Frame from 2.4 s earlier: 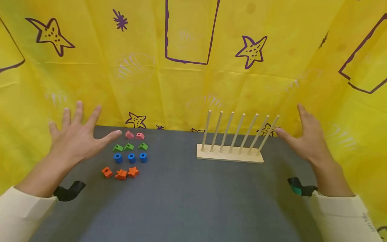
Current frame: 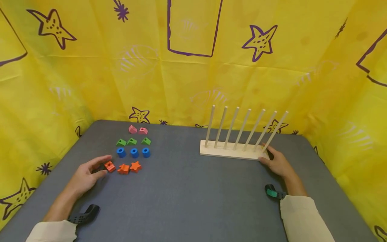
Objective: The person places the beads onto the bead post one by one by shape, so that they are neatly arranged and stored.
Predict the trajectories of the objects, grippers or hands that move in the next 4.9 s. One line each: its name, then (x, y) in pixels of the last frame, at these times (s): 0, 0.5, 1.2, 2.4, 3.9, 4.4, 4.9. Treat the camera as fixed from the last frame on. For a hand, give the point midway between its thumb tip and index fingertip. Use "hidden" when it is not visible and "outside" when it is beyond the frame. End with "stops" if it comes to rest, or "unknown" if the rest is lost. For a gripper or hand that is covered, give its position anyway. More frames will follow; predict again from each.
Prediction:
orange star bead: (110, 166) (110, 167) (121, 153) (226, 113) (287, 105) (285, 107) (279, 119)
left hand: (106, 164) (109, 166) (119, 153) (227, 116) (293, 105) (292, 106) (281, 113)

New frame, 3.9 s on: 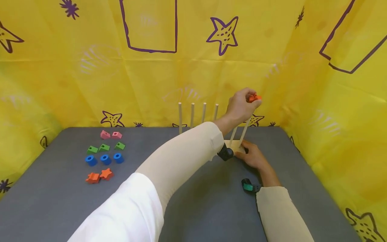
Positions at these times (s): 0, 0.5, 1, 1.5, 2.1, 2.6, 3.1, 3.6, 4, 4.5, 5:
orange star bead: (255, 98) (254, 101) (250, 113) (245, 125) (242, 135) (242, 143) (242, 145) (239, 145) stops
left hand: (259, 98) (259, 99) (250, 106) (247, 127) (241, 136) (238, 136) (237, 134) (232, 129) (218, 121) (182, 117) (132, 122)

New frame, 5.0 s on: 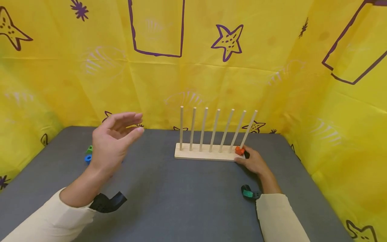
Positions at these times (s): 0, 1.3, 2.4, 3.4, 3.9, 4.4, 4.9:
orange star bead: (92, 178) (92, 178) (92, 173) (116, 156) (150, 147) (193, 130) (227, 107)
left hand: (135, 123) (74, 155) (89, 174) (114, 160) (151, 150) (196, 132) (231, 106)

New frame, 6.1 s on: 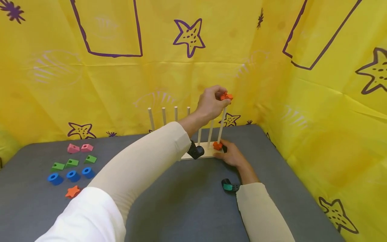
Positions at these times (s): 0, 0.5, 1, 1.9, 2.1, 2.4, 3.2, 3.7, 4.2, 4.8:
orange star bead: (227, 97) (227, 100) (218, 141) stops
left hand: (229, 97) (228, 100) (227, 101) (228, 94) (217, 95) (193, 105) (157, 123) (114, 138) (69, 150) (42, 171)

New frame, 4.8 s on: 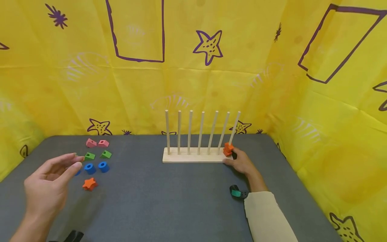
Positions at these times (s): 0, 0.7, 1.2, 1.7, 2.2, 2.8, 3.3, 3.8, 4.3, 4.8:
orange star bead: (90, 184) (90, 184) (91, 183) (93, 183) (106, 174) (144, 153) (178, 141) (201, 124) (225, 107) (237, 105)
left hand: (72, 159) (78, 175) (86, 180) (92, 181) (105, 175) (143, 154) (179, 142) (202, 124) (227, 108) (240, 105)

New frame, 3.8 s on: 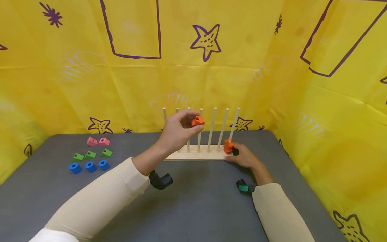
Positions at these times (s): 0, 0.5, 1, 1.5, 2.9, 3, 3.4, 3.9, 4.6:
orange star bead: (198, 122) (222, 105) (236, 102) (239, 104) (232, 133) (231, 135) (231, 138) stops
left hand: (200, 122) (225, 105) (239, 101) (241, 102) (231, 134) (230, 135) (226, 137) (221, 138) (203, 146)

